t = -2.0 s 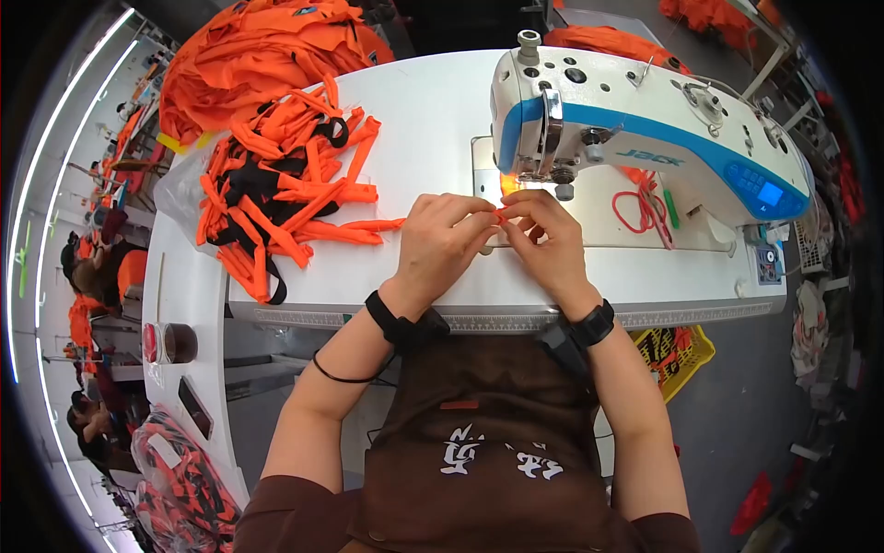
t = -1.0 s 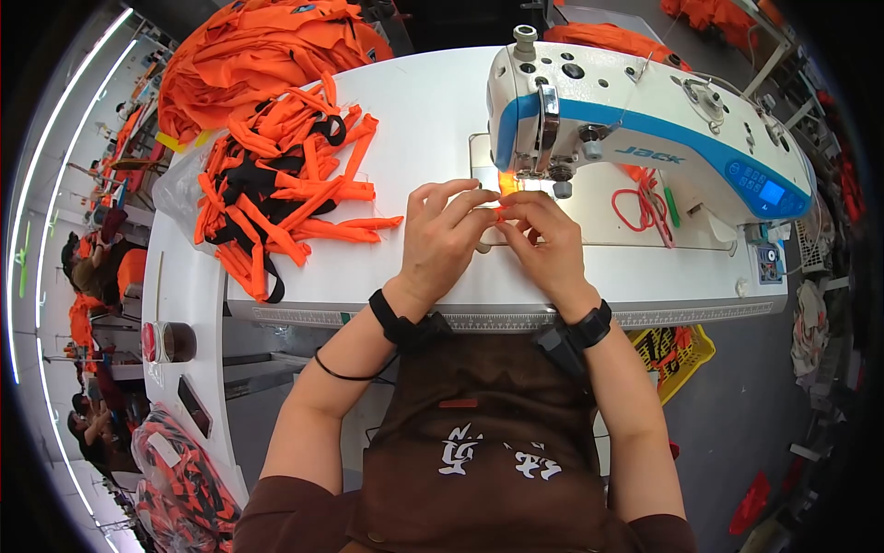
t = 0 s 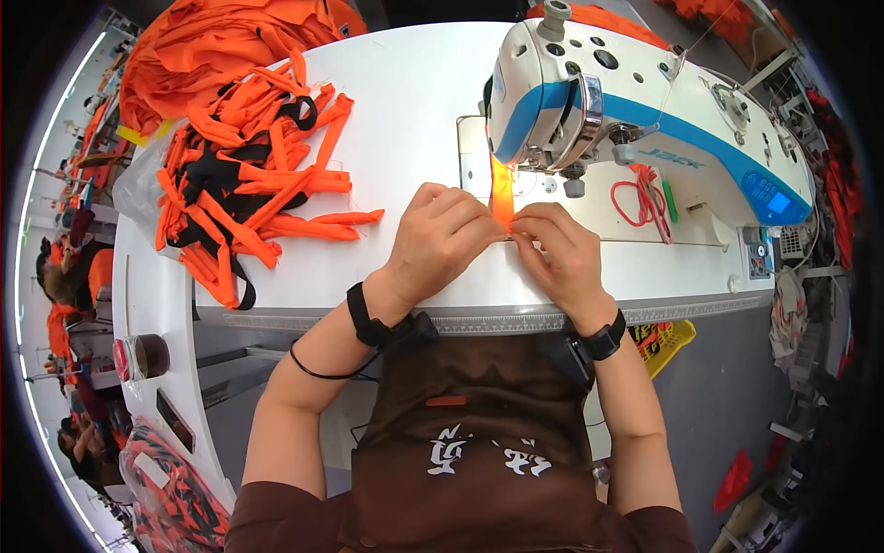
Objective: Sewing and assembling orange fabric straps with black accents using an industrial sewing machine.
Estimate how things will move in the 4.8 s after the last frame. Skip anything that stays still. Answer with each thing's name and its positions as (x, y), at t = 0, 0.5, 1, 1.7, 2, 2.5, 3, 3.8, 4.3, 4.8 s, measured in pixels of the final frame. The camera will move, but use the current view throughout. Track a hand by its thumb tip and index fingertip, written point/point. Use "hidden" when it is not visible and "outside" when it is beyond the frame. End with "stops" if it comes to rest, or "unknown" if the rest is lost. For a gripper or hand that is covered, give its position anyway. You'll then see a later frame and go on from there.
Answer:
orange strap with black middle section: (503, 198) (501, 185) (499, 181) (499, 179) (501, 179) (502, 183) (499, 186) (500, 189) (500, 194) (499, 199)
left hand: (490, 236)/(493, 230) (497, 224)/(496, 210) (482, 211)/(481, 201) (487, 214)/(485, 204) (491, 216)/(485, 207) (485, 211)/(482, 204) (486, 218)/(482, 207) (491, 227)/(492, 217) (490, 244)/(492, 237) (477, 183)/(472, 167)
right hand: (518, 234)/(518, 224) (513, 226)/(514, 215) (500, 207)/(498, 197) (501, 212)/(498, 198) (504, 213)/(500, 200) (506, 215)/(502, 200) (509, 216)/(508, 205) (513, 229)/(514, 218) (518, 250)/(509, 235) (521, 251)/(513, 234)

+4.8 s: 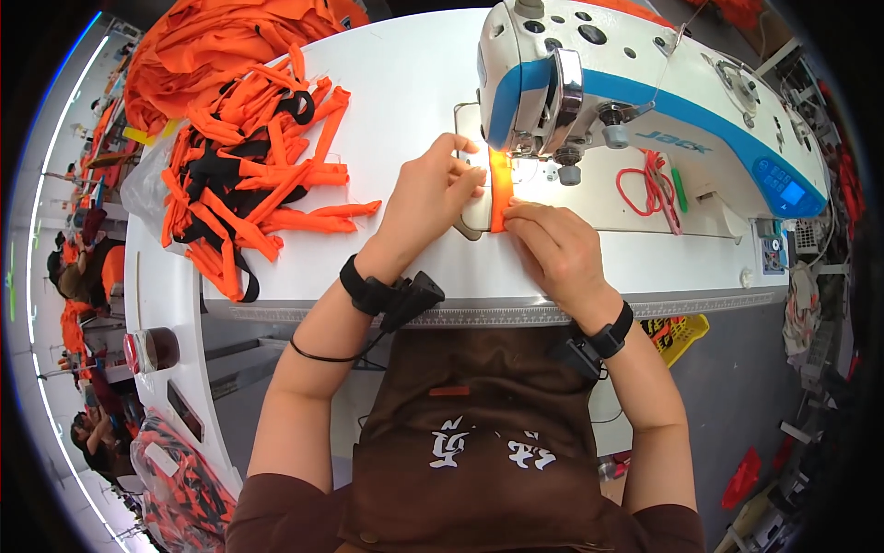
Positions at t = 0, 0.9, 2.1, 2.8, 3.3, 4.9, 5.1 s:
orange strap with black middle section: (500, 187) (498, 186) (501, 166) (501, 165) (503, 167) (502, 174) (502, 176)
left hand: (478, 170)/(472, 155) (498, 175)/(474, 131) (488, 217)/(507, 188) (489, 207)/(508, 182) (488, 203)/(507, 186) (484, 216)/(500, 207) (481, 224)/(502, 210)
right hand: (523, 240)/(514, 222) (517, 235)/(510, 217) (513, 242)/(506, 227) (519, 237)/(510, 221) (520, 227)/(513, 214) (518, 217)/(519, 210) (521, 225)/(522, 216)

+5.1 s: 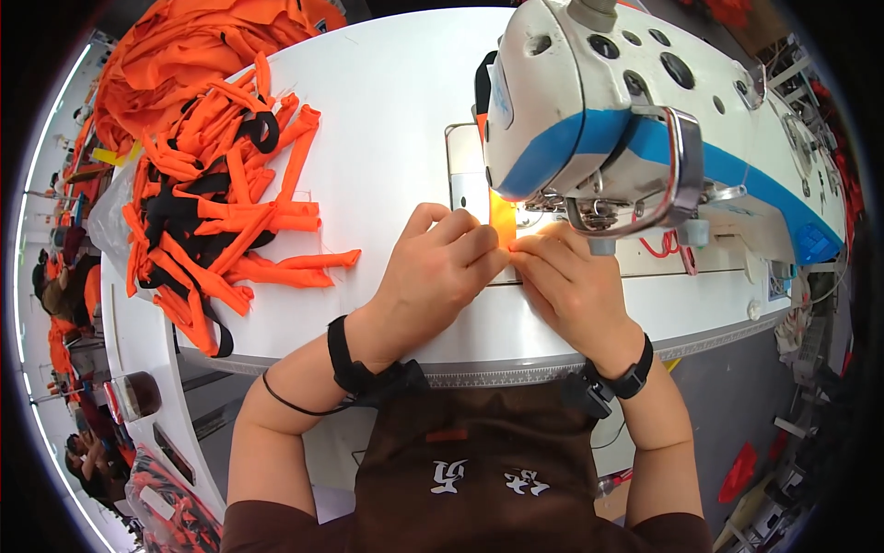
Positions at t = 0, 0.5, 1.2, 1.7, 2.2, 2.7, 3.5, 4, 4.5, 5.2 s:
orange strap with black middle section: (501, 213) (499, 208) (497, 197) (476, 99) (472, 95) (464, 99) (428, 115) (428, 122) (427, 121) (423, 116)
left hand: (476, 270)/(502, 255) (472, 271)/(502, 245) (495, 253)/(501, 229) (499, 249)/(493, 218) (500, 248)/(493, 209) (471, 230)/(487, 205) (476, 242)/(496, 218) (476, 239)/(497, 219) (473, 246)/(497, 219) (495, 258)/(499, 214)
right hand: (523, 270)/(524, 262) (528, 269)/(516, 248) (551, 242)/(537, 220) (552, 239)/(540, 219) (549, 239)/(547, 229) (547, 236)/(548, 229) (521, 252)/(518, 226) (520, 258)/(519, 227) (522, 255)/(518, 226) (522, 250)/(516, 217)

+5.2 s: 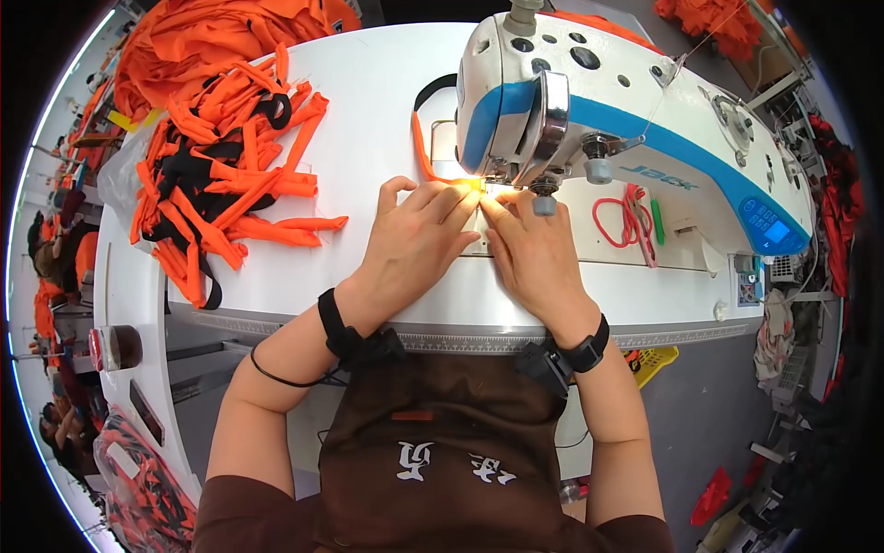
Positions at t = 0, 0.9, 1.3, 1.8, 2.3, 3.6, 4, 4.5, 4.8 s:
orange strap with black middle section: (416, 111) (411, 106) (415, 110) (403, 150) (398, 152) (397, 163) (431, 307) (457, 323) (458, 329)
left hand: (467, 239)/(474, 200) (471, 233)/(472, 191) (463, 208)/(461, 189) (470, 212)/(457, 211) (475, 213)/(462, 207) (472, 226)/(456, 210) (460, 291)/(463, 301) (461, 235)/(467, 194) (466, 242)/(466, 189)
right hand: (492, 233)/(489, 203) (503, 224)/(509, 218) (503, 221)/(510, 213) (493, 228)/(490, 206) (488, 231)/(491, 208) (486, 234)/(492, 211) (474, 254)/(471, 217) (465, 301)/(452, 276) (464, 307)/(456, 282)

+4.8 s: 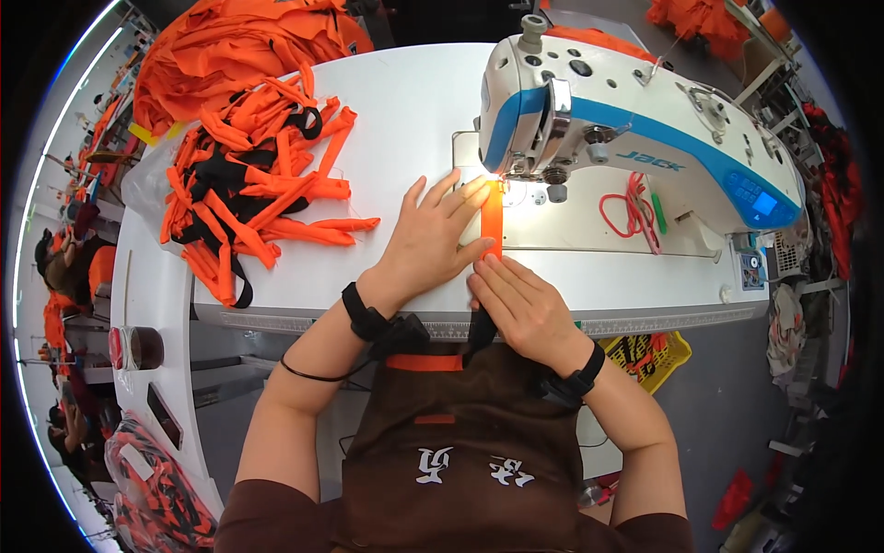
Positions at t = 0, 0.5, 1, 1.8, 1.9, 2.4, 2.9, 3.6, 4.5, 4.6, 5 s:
orange strap with black middle section: (482, 321) (482, 322) (483, 324) (490, 262) (491, 262) (493, 255) (494, 247) (493, 238) (492, 232) stops

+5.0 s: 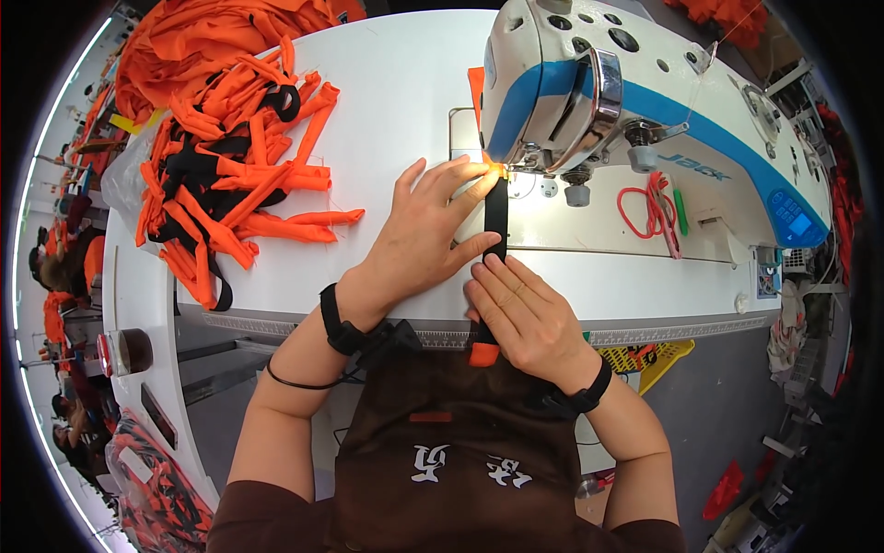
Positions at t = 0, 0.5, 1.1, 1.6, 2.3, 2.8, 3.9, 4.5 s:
orange strap with black middle section: (496, 224) (495, 224) (495, 223) (475, 348) hidden hidden hidden hidden
glass jar of tea: (130, 351) (130, 351) (130, 351) (130, 351) (130, 351) (130, 351) (257, 431) (397, 515)
red and white jar lid: (105, 354) (105, 354) (105, 354) (105, 354) (105, 354) (105, 354) (341, 306) (628, 302)
left hand: (493, 239)/(493, 182) (492, 236)/(492, 178) (489, 230)/(489, 173) (437, 280)/(447, 254) (251, 293)/(260, 269) (143, 326)/(133, 377) (358, 433)/(252, 319) (441, 527)/(355, 401)
right hand: (478, 309)/(478, 283) (476, 308)/(478, 280) (479, 300)/(478, 278) (566, 344)/(551, 332) (603, 332)/(597, 315) (360, 365)/(345, 363) (236, 459)/(171, 397) outside/(428, 508)

